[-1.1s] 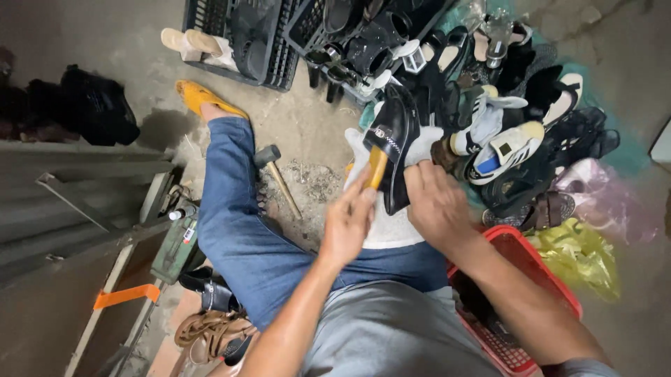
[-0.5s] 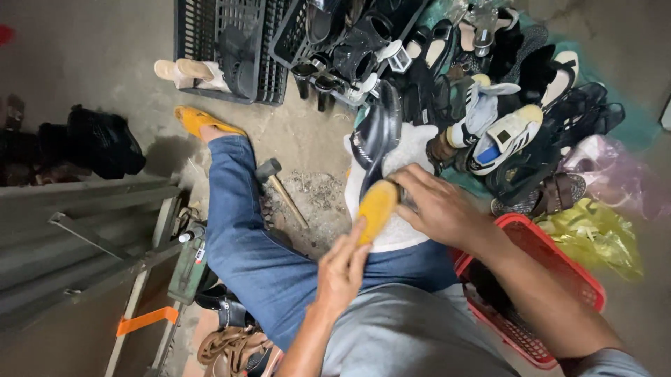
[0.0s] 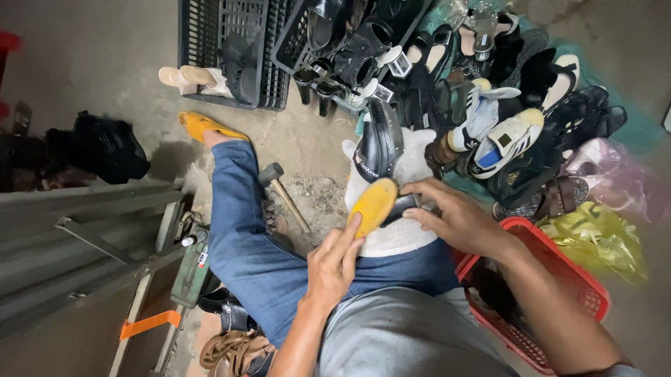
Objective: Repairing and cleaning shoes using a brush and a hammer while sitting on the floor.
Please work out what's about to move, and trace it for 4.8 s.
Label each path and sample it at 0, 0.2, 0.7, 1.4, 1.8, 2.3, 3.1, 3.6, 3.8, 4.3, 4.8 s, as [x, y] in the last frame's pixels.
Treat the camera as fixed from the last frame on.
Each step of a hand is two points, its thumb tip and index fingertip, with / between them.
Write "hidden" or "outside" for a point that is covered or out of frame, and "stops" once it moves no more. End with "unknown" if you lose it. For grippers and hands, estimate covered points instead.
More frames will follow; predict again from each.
yellow shoe brush: [371, 208] [389, 213] [364, 170] [362, 161] [368, 168] [362, 157] [227, 260] [186, 329] [233, 331] [212, 312] [220, 256]
black leather slide sandal: [380, 157] [376, 178] [396, 183] [418, 188] [437, 185] [435, 175] [284, 242] [190, 352] [226, 350] [207, 335] [207, 335]
left hand: [361, 242]/[362, 219] [365, 247]/[374, 226] [355, 214]/[362, 199] [349, 201]/[352, 183] [350, 205]/[350, 190] [341, 189]/[343, 172] [257, 266]/[256, 237] [200, 342]/[178, 344] [233, 349]/[227, 350] [222, 324]/[222, 322] [231, 264]/[248, 274]
right hand: [410, 212]/[404, 192] [417, 218]/[404, 208] [424, 184]/[429, 182] [444, 189]/[435, 199] [458, 188]/[448, 194] [463, 187]/[454, 196] [335, 247]/[333, 239] [332, 199]/[323, 180] [339, 194]/[330, 179] [292, 207]/[286, 188] [253, 147]/[258, 131]

